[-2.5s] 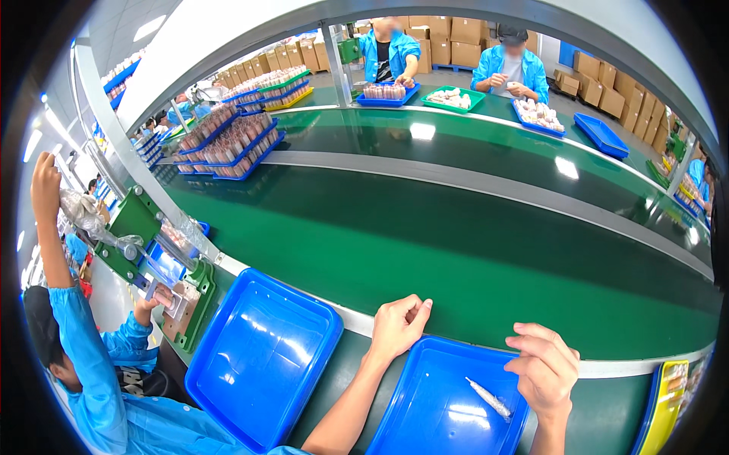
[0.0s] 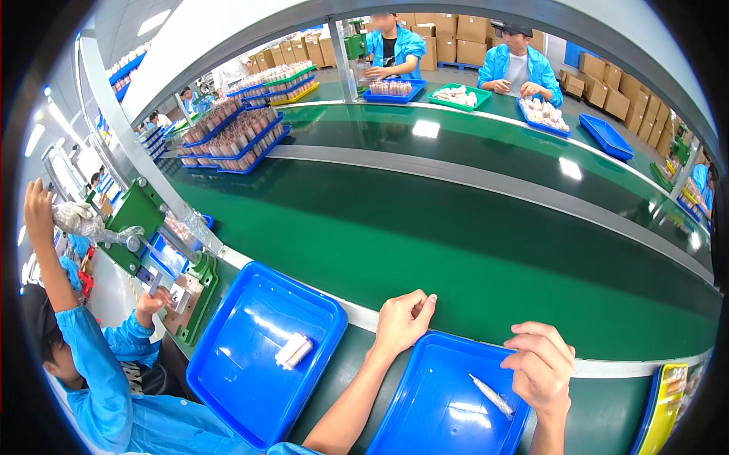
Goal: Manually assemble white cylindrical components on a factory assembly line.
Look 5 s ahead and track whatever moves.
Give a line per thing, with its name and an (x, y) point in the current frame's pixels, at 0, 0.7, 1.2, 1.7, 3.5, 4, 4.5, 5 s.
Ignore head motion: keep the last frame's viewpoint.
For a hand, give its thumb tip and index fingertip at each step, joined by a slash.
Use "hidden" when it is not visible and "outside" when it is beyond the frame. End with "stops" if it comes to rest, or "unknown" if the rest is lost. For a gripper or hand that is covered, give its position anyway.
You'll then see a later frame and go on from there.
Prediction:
white pen-like pointed tool: (492, 396) (492, 396) (492, 396) (492, 396) (631, 311) (652, 352) (494, 359) (475, 394)
white cylindrical component with yellow band: (294, 350) (294, 350) (294, 350) (286, 364) (510, 319) (523, 337) (462, 341) (455, 392)
right hand: (518, 353)/(513, 363) (524, 351)/(519, 359) (529, 353)/(526, 341) (562, 349)/(548, 350) (635, 337)/(644, 269) (663, 353)/(646, 289) (443, 379)/(454, 337) (463, 402)/(468, 375)

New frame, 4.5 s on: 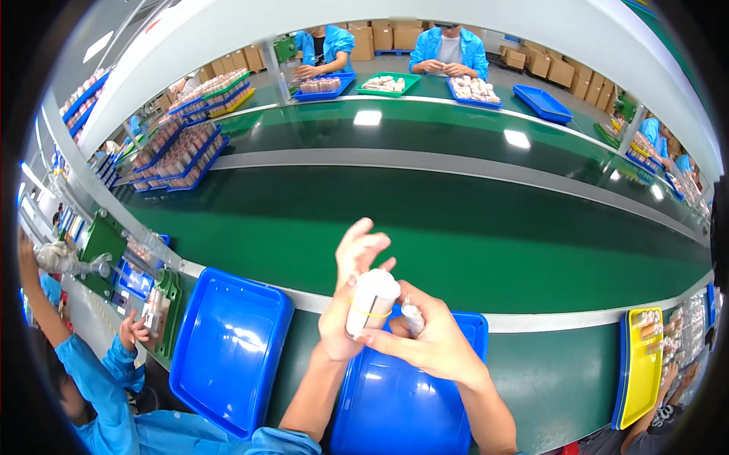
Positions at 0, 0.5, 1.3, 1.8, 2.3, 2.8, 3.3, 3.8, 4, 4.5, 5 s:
white pen-like pointed tool: (412, 317) (412, 355) (465, 282) (515, 298) (488, 327) (546, 293) (473, 299) (443, 328) (453, 346) (421, 321) (485, 277)
white cylindrical component with yellow band: (372, 303) (394, 355) (378, 320) stops
white cylindrical component with yellow band: hidden hidden (233, 376) (233, 376) (289, 301) (386, 261) (389, 274) (399, 332) (410, 317) (405, 322) (394, 321)
left hand: (349, 276)/(381, 239) (332, 258)/(355, 275) (342, 257)/(360, 276) (254, 364)/(223, 342) (309, 313)/(286, 299) (390, 256)/(396, 231) (360, 247)/(419, 242) (313, 246)/(344, 248) (302, 260)/(326, 274) (313, 257)/(335, 270) (318, 255)/(339, 267)
right hand: (366, 339)/(371, 302) (401, 363)/(402, 338) (450, 281)/(446, 276) (496, 288)/(486, 292) (451, 314)/(445, 309) (511, 282)/(504, 284) (435, 302)/(431, 298) (390, 341)/(388, 289) (409, 344)/(412, 289) (404, 341)/(412, 304) (481, 273)/(478, 267)

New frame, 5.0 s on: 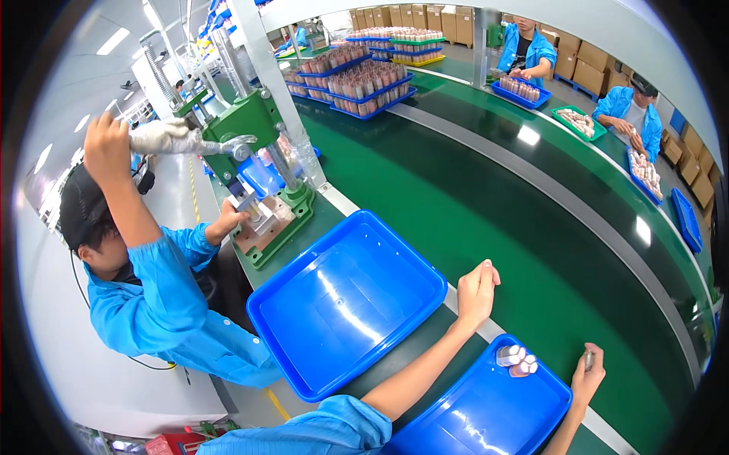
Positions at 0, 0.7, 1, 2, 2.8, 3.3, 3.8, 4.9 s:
white pen-like pointed tool: (589, 361) (595, 358) (592, 357) (605, 382) (622, 435) (625, 424) (626, 401) (563, 401)
white cylindrical component with yellow band: hidden (292, 297) (292, 297) (623, 347) (612, 390) (605, 402) (602, 401) (606, 357)
left hand: (485, 261)/(494, 283) (396, 287)/(448, 306) (370, 343)/(335, 298) (588, 354)/(594, 309) (577, 414)/(591, 389) (571, 428)/(587, 403) (563, 420)/(593, 393) (576, 374)/(580, 331)
right hand: (587, 355)/(588, 348) (593, 352)/(592, 348) (590, 351)/(589, 349) (598, 365)/(595, 349) unknown

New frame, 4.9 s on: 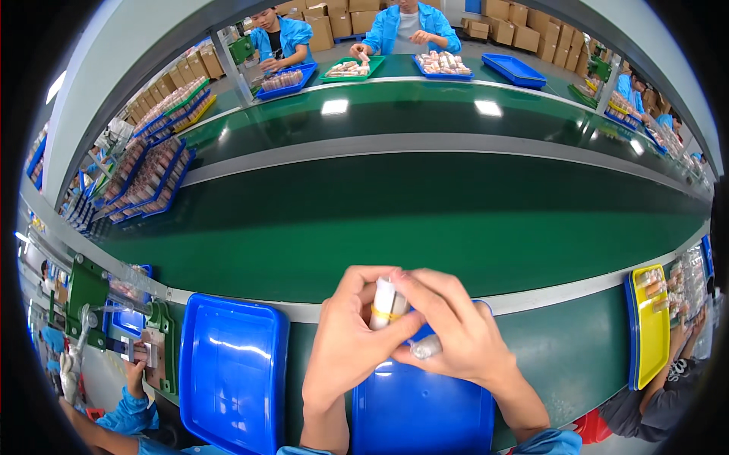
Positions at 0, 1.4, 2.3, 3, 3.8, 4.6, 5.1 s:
white pen-like pointed tool: (427, 347) (560, 319) (550, 296) (470, 305) (501, 325) (429, 330) (480, 257)
white cylindrical component with yellow band: (387, 304) (438, 309) (472, 345) (437, 318) (455, 322) (422, 323) (424, 322)
white cylindrical component with yellow band: hidden hidden (389, 283) (389, 283) hidden (396, 246) (440, 261)
left hand: (425, 311)/(399, 268) (400, 277)/(462, 288) (455, 303)/(486, 327) (455, 360)/(423, 289) (438, 258)/(415, 222) (389, 255)/(417, 220) (427, 280)/(412, 200)
right hand: (390, 353)/(407, 273) (548, 295)/(521, 328) (584, 254)/(559, 315) (435, 337)/(417, 317) (449, 339)/(457, 278) (418, 339)/(424, 309) (437, 272)/(441, 248)

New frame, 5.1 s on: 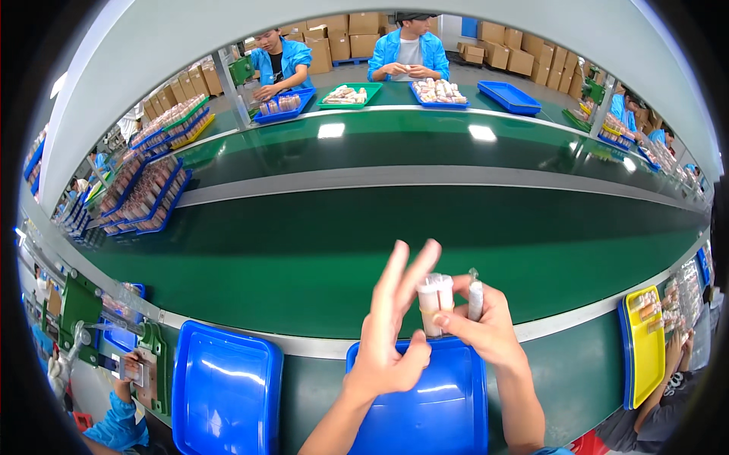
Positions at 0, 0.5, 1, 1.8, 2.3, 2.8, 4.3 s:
white pen-like pointed tool: (475, 299) (530, 317) (545, 350) (537, 327) (546, 360) (531, 337) (483, 355)
white cylindrical component with yellow band: (435, 304) (403, 316) (468, 353) (467, 365) (454, 364) (453, 369) (403, 321)
left hand: (422, 323)/(409, 247) (440, 319)/(425, 310) (487, 363)/(483, 320) (476, 370)/(482, 325) (475, 378)/(472, 322) (468, 378)/(475, 331) (411, 319)/(402, 282)
right hand: (431, 315)/(436, 289) (518, 289)/(506, 322) (586, 313)/(543, 364) (546, 273)/(531, 339) (606, 327)/(555, 380) (553, 292)/(525, 346) (437, 338)/(454, 303)

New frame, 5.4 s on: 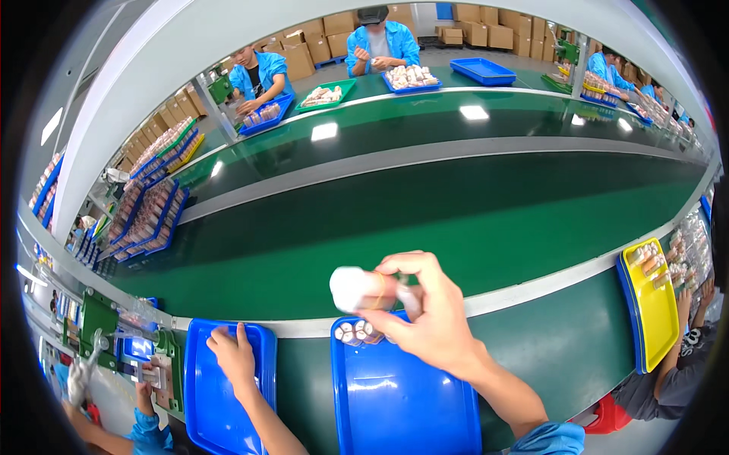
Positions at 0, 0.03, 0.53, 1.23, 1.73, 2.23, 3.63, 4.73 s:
white pen-like pointed tool: (409, 301) (417, 299) (465, 341) (447, 271) (466, 302) (402, 316) (494, 310) (450, 319)
white cylindrical component with yellow band: (362, 290) (363, 296) (443, 328) (423, 337) stops
white cylindrical component with yellow band: hidden hidden (318, 280) (401, 276) (372, 288) (377, 296) (410, 335) (378, 321)
left hand: (238, 326)/(223, 326) (237, 326)/(220, 324) (284, 272)/(312, 236) (410, 298)/(390, 239) (377, 277)/(364, 257) (345, 274)/(375, 244) (424, 348)/(422, 281) (392, 332)/(383, 259)
right hand: (359, 315)/(383, 273) (362, 315)/(384, 272) (440, 344)/(448, 306) (413, 279)/(413, 257) (408, 317)/(420, 287) (359, 334)/(364, 306) (570, 269)/(510, 332) (411, 344)/(409, 289)

